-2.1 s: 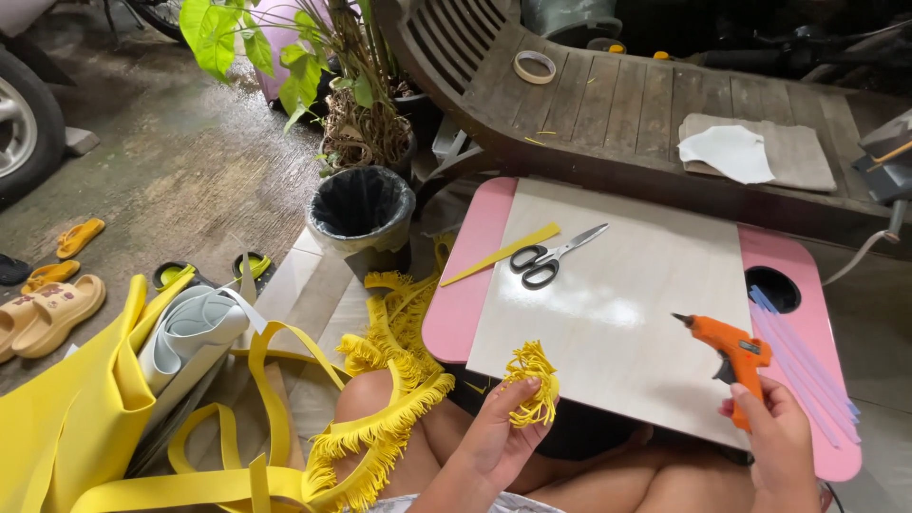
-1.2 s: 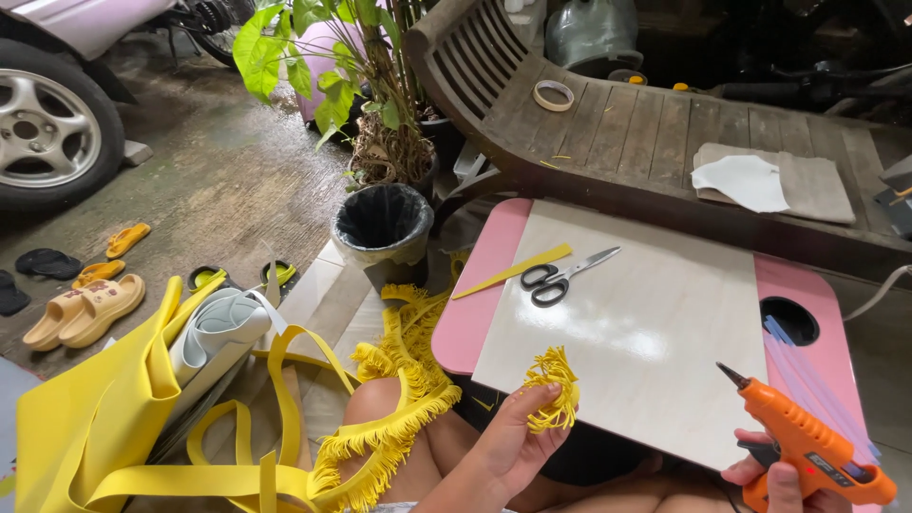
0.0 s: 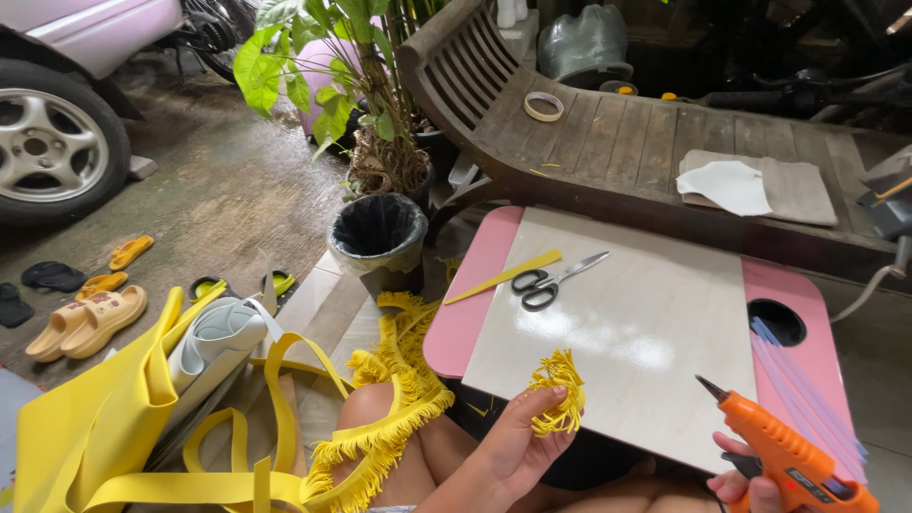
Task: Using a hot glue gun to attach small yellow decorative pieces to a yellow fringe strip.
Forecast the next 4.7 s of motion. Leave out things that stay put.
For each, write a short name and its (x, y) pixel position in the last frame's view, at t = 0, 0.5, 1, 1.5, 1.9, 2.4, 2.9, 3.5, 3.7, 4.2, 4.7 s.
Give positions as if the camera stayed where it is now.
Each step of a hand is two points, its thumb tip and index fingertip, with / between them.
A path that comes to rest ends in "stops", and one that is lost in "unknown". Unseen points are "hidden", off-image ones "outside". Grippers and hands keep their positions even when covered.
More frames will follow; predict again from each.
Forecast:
orange hot glue gun: (781, 452) (708, 458) (682, 451) (686, 448) (675, 446) (724, 387) (703, 368) stops
rolled yellow fringe flower: (559, 393) (568, 394) (566, 394) (569, 396) (569, 397) (556, 394) (558, 403) (547, 412) (541, 413) (542, 420) (544, 421)
left hand: (559, 390)/(562, 389) (567, 390)/(570, 388) (565, 391)/(569, 387) (568, 393)/(572, 388) (569, 395)/(575, 391) (556, 391)/(560, 388) (555, 400)/(558, 396) (547, 408)/(560, 399) (543, 411)/(553, 399) (544, 423)/(562, 405) (544, 425)/(562, 406)
right hand: (759, 459)/(806, 389) (696, 484)/(707, 458) (671, 473)/(689, 447) (673, 469)/(688, 446) (664, 468)/(680, 433) (705, 412)/(763, 416) (698, 381)/(725, 401) (606, 408)/(573, 400) (600, 411)/(567, 405) (590, 432)/(563, 418) (562, 454)/(564, 415)

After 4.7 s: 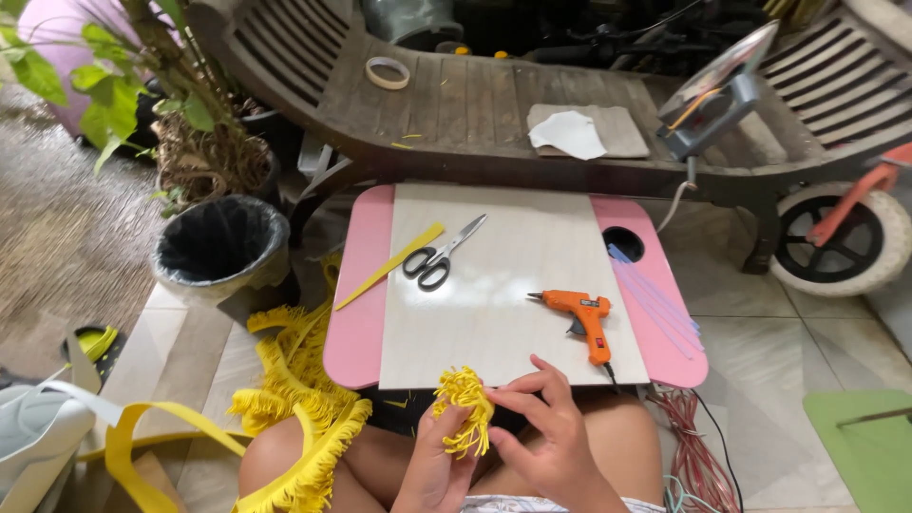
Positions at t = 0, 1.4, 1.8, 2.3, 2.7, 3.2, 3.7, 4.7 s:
rolled yellow fringe flower: (465, 408) (495, 472) (505, 484) (523, 492) (520, 480) (506, 445) (485, 385) (471, 337)
left hand: (464, 410)/(476, 385) (500, 470)/(495, 441) (518, 482)/(511, 457) (531, 495)/(518, 478) (531, 483)/(514, 465) (508, 447)/(491, 437) (485, 390)/(480, 372) (460, 349)/(472, 311)
right hand: (491, 436)/(486, 398) (512, 491)/(517, 469) (518, 502)/(533, 475) (526, 512)/(545, 472) (526, 501)/(538, 461) (509, 465)/(524, 435) (494, 394)/(503, 388) (468, 357)/(479, 323)

